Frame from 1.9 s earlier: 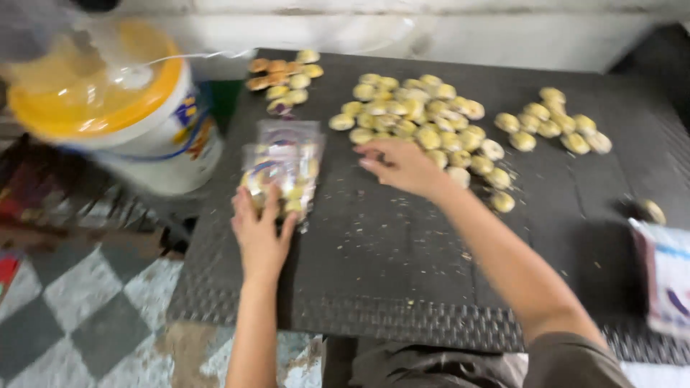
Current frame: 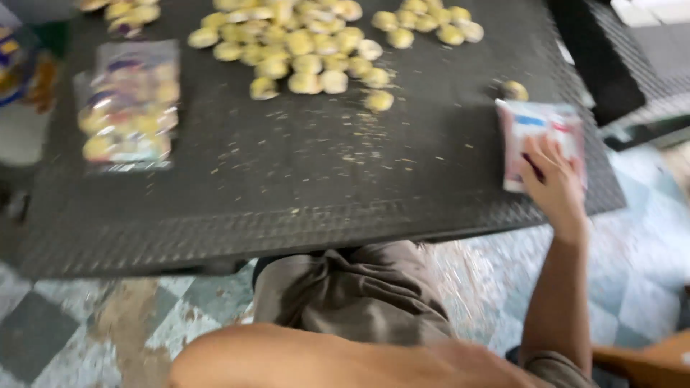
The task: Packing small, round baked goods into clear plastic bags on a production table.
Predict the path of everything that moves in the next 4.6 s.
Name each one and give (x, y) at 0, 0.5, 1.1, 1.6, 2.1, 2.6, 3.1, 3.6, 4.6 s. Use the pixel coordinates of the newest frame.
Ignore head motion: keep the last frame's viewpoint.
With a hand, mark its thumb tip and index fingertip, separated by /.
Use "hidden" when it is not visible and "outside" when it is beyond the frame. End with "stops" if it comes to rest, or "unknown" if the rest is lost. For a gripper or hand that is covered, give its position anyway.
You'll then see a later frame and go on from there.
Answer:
clear printed plastic bag: (541, 145) (544, 147) (414, 95) (351, 81) (311, 155) (297, 193) (283, 229) (222, 146) (209, 169)
right hand: (524, 166)/(525, 144) (534, 158)/(531, 138) (433, 135)/(428, 118) (372, 94)/(342, 76) (317, 176)/(335, 170) (317, 177)/(320, 183) (266, 211)/(275, 209) (238, 83)/(232, 72) (258, 127)/(233, 92)

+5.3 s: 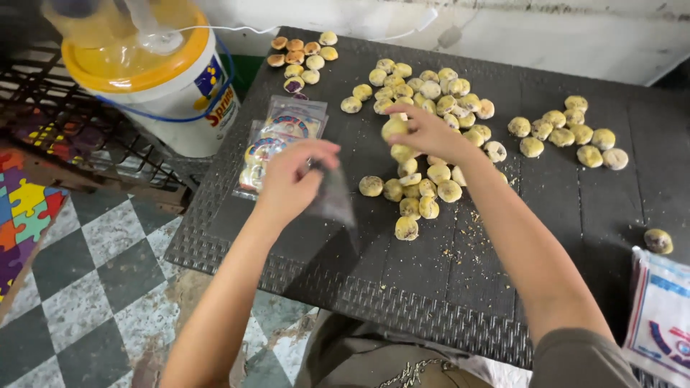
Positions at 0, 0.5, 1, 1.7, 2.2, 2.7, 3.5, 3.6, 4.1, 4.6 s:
clear printed plastic bag: (332, 192) (396, 178) (457, 215) (422, 181) (370, 137) (385, 151) (399, 166) (406, 175) (400, 173) (393, 172)
round yellow pastry: (396, 129) (438, 149) (420, 164) (398, 182) (350, 147) (369, 160) (375, 164) (389, 161) (386, 160) (367, 160)
round yellow pastry: hidden hidden hidden hidden (409, 186) (440, 160) (446, 180) (391, 177) (385, 181) (377, 182)
left hand: (312, 175)/(336, 167) (419, 159)/(422, 156) (509, 194)/(534, 162) (403, 182)/(403, 174) (359, 148)/(356, 136) (378, 154)/(380, 153) (379, 159)/(383, 153) (397, 170)/(396, 160) (406, 179)/(401, 171) (391, 180)/(388, 164)
right hand: (391, 136)/(383, 111) (440, 159)/(438, 123) (443, 202)/(432, 175) (415, 205)/(399, 161) (403, 195)/(420, 185) (457, 158)/(457, 146) (460, 183)/(460, 162) (439, 187)/(440, 164) (405, 168)/(412, 150) (423, 189)/(410, 162)

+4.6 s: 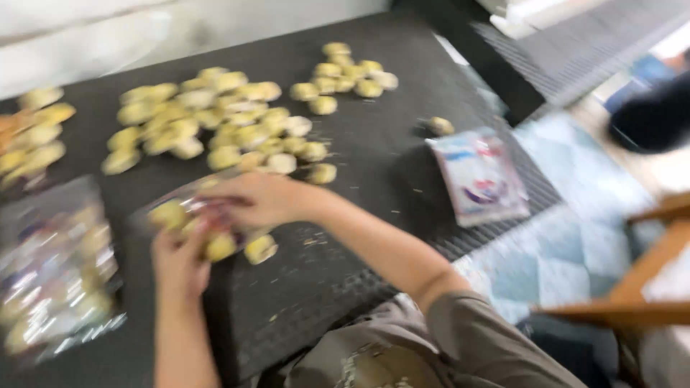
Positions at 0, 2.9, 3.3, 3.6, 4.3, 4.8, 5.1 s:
clear printed plastic bag: (194, 216) hidden (191, 215) (238, 209) (229, 214) (253, 219) (183, 210)
round yellow pastry: (167, 216) hidden (151, 220) (196, 209) (192, 208) (213, 211) (138, 216)
round yellow pastry: (196, 228) hidden (183, 237) (219, 224) (213, 228) (225, 234) (167, 229)
round yellow pastry: hidden hidden (208, 253) (238, 241) (228, 250) (235, 259) (189, 249)
round yellow pastry: hidden (288, 203) (279, 213) (290, 161) (287, 180) (266, 244) (209, 226)
right hand: (222, 222)/(191, 204) (277, 239)/(268, 234) (286, 218)/(269, 201) (298, 165)/(290, 146) (293, 191)/(288, 172) (288, 226)/(283, 216) (290, 239)/(285, 229)

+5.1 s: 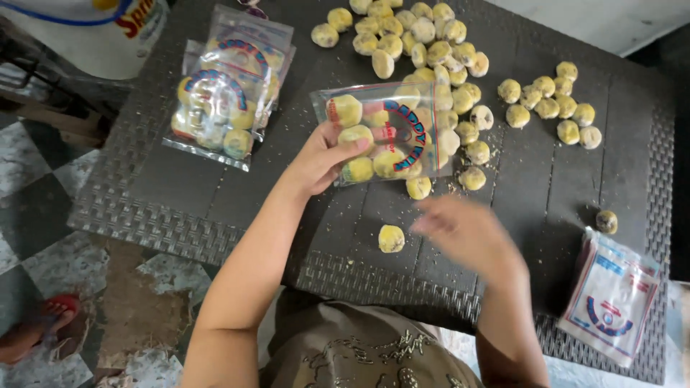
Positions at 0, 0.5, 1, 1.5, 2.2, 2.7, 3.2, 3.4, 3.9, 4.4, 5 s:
clear printed plastic bag: (379, 134) (399, 153) (407, 172) (370, 133) (358, 117) (342, 95) (344, 106) (349, 109) (372, 138) (376, 152) (381, 154)
round yellow pastry: (344, 110) (362, 126) (380, 144) (332, 113) (309, 103) (290, 90) (292, 93) (298, 94) (329, 118) (334, 133) (342, 132)
round yellow pastry: (355, 139) (367, 156) (378, 172) (341, 141) (325, 133) (309, 118) (311, 121) (314, 122) (338, 145) (350, 160) (356, 162)
round yellow pastry: (357, 169) (365, 185) (370, 199) (346, 172) (335, 163) (325, 150) (325, 151) (329, 153) (344, 174) (355, 187) (356, 189)
round yellow pastry: (388, 164) (396, 183) (400, 202) (377, 165) (363, 153) (350, 135) (353, 140) (356, 141) (373, 170) (386, 182) (387, 186)
round yellow pastry: (391, 238) (500, 166) (420, 174) (379, 127) (357, 114) (338, 95) (348, 103) (352, 104) (380, 136) (388, 149) (395, 154)
round yellow pastry: hidden hidden hidden hidden hidden hidden hidden (422, 84) (441, 98) (388, 119) (380, 123)
left hand: (378, 140)/(383, 126) (384, 160)/(399, 132) (401, 181)/(410, 157) (376, 141)/(376, 116) (361, 116)/(344, 112) (329, 104)/(327, 89) (338, 112)/(336, 84) (345, 118)/(340, 87) (366, 147)/(375, 114) (380, 156)/(387, 133) (387, 145)/(389, 128)
right hand: (419, 219)/(419, 207) (493, 184)/(503, 156) (424, 191)/(433, 158) (471, 143)/(466, 130) (423, 166)/(425, 161) (337, 154)/(351, 135) (377, 120)/(383, 92) (426, 95)/(438, 72) (414, 130)/(432, 91) (405, 131)/(406, 101) (408, 131)/(401, 117)

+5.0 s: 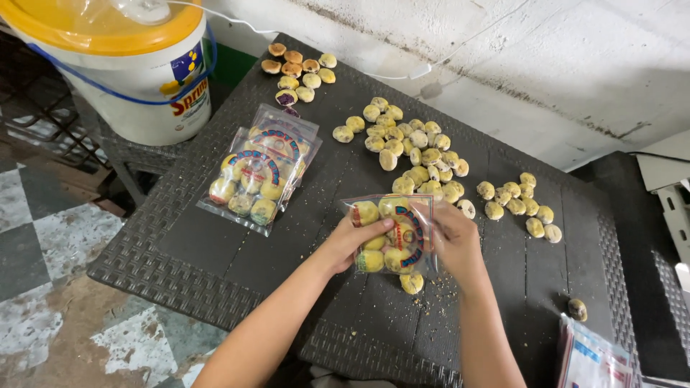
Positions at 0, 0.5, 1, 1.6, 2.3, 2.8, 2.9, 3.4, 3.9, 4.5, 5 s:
clear printed plastic bag: (390, 233) (339, 195) (247, 188) (229, 208) stops
clear printed plastic bag: (596, 358) (596, 358) (596, 358) (596, 358) (688, 334) (487, 277) (453, 271) (480, 290) (440, 303) (466, 348) outside
round yellow pastry: (364, 212) (306, 208) (223, 186) hidden hidden (195, 229) stops
round yellow pastry: (372, 237) (330, 224) hidden hidden hidden (223, 238) stops
round yellow pastry: (370, 261) (350, 238) (257, 228) hidden hidden (245, 247) stops
left hand: (398, 225)/(397, 212) (339, 202)/(333, 194) (253, 245)/(226, 210) (254, 249)/(218, 213) (289, 246)/(278, 220) (396, 336)/(390, 304) (428, 370)/(422, 334) (429, 369)/(430, 346) (398, 341)/(401, 334) (401, 343)/(390, 353) (408, 364)/outside
right hand: (417, 216)/(411, 205) (379, 198)/(372, 193) (285, 186)/(288, 172) outside/(579, 381) (593, 386)/(590, 379) (482, 309)/(440, 296) (459, 305)/(420, 292) (473, 323)/(446, 291) (424, 340)/(425, 298) (432, 329)/(433, 336) (416, 370)/(408, 356)

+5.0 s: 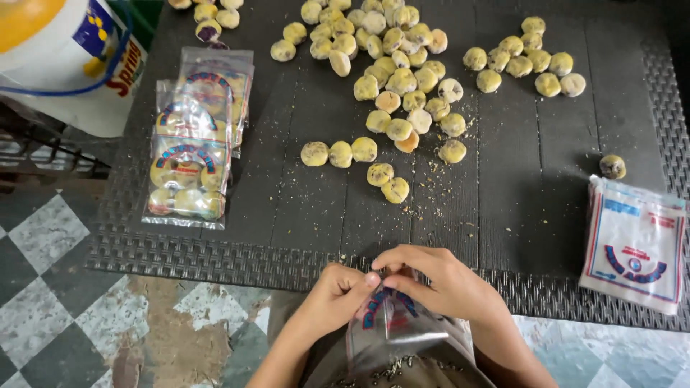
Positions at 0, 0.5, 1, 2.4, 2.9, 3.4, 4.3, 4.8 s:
clear printed plastic bag: (401, 323) (375, 349) (461, 366) (364, 120) (363, 97) (346, 129) (374, 135) (307, 127)
left hand: (377, 276)/(358, 317) (354, 280)/(352, 327) (383, 360)/(387, 367) (348, 148)/(358, 96) (339, 126)/(356, 42) (356, 186)/(383, 103) (339, 163)/(386, 117) (257, 157)/(287, 122)
right hand: (386, 280)/(375, 268) (403, 314)/(418, 318) (443, 284)/(469, 301) (420, 156)/(386, 95) (394, 92)/(374, 45) (389, 164)/(371, 118) (412, 150)/(390, 142) (436, 153)/(416, 137)

